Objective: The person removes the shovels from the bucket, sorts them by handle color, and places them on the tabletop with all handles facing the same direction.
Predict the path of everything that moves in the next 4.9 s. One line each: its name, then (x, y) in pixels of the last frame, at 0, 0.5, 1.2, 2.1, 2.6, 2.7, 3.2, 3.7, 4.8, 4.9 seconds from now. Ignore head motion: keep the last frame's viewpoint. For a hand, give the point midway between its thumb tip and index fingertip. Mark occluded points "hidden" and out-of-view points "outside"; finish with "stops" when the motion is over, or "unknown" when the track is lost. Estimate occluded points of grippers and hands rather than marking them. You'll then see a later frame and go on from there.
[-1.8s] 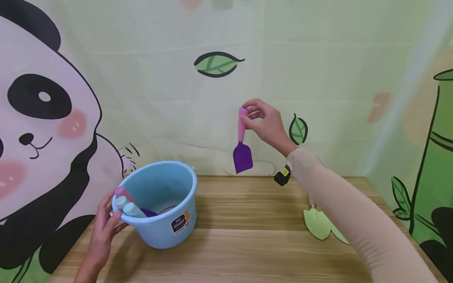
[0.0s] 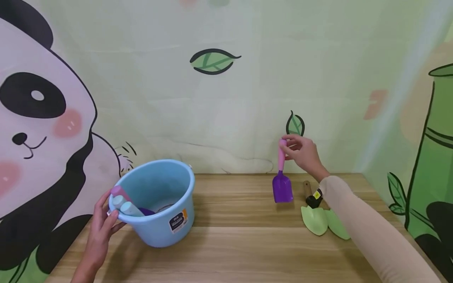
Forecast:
purple shovel with pink handle: (280, 172) (286, 185) (286, 196) (287, 205) stops
right hand: (274, 143) (277, 154) (275, 163) (273, 173) (271, 175) (271, 176) (270, 176) (270, 177) (277, 170) (277, 171)

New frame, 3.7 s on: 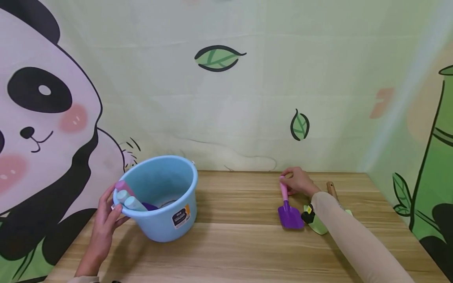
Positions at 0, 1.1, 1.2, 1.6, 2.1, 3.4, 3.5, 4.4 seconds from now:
right hand: (273, 175) (280, 169) (281, 169) (278, 171) (274, 169) (260, 163) stops

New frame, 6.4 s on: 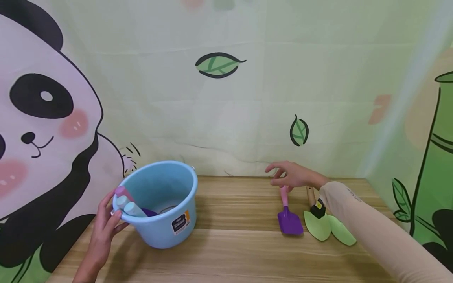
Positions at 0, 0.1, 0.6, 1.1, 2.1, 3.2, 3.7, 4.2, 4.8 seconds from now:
right hand: (263, 175) (263, 175) (263, 176) (264, 176) (260, 175) (227, 159) (215, 160) (206, 159) (176, 164)

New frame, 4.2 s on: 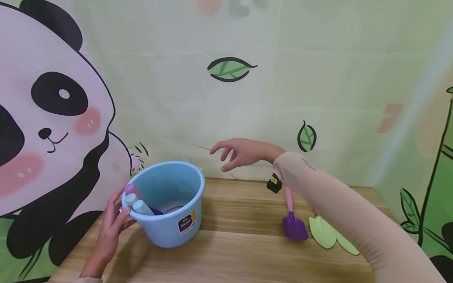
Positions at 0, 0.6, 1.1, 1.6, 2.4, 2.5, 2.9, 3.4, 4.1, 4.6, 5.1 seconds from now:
purple shovel with pink handle: (137, 196) (137, 196) (137, 196) (137, 196) (137, 196) (137, 196) (137, 196) (139, 197) (138, 197) (140, 196) (147, 199)
right hand: (214, 161) (185, 164) (184, 165) (165, 166) (142, 184) (140, 185) (136, 191) (134, 191) (134, 191) (136, 188) (143, 175)

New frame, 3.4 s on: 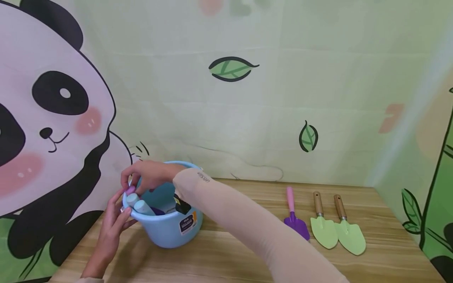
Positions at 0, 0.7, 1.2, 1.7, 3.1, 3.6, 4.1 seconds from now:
purple shovel with pink handle: (139, 197) (139, 197) (141, 196) (147, 199) (168, 182) (172, 175) (178, 152)
right hand: (135, 191) (135, 191) (137, 188) (144, 175) (164, 156) (169, 148) (177, 124)

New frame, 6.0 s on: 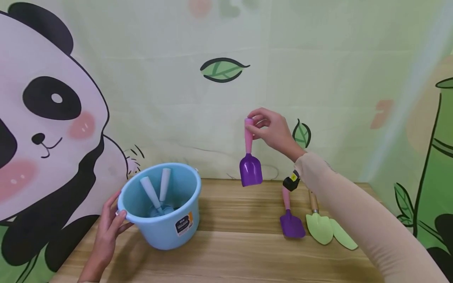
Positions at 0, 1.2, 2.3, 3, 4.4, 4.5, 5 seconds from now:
purple shovel with pink handle: (248, 154) (264, 175) (267, 197) (268, 204) (268, 208) stops
right hand: (243, 125) (257, 146) (259, 167) (260, 175) (260, 182) stops

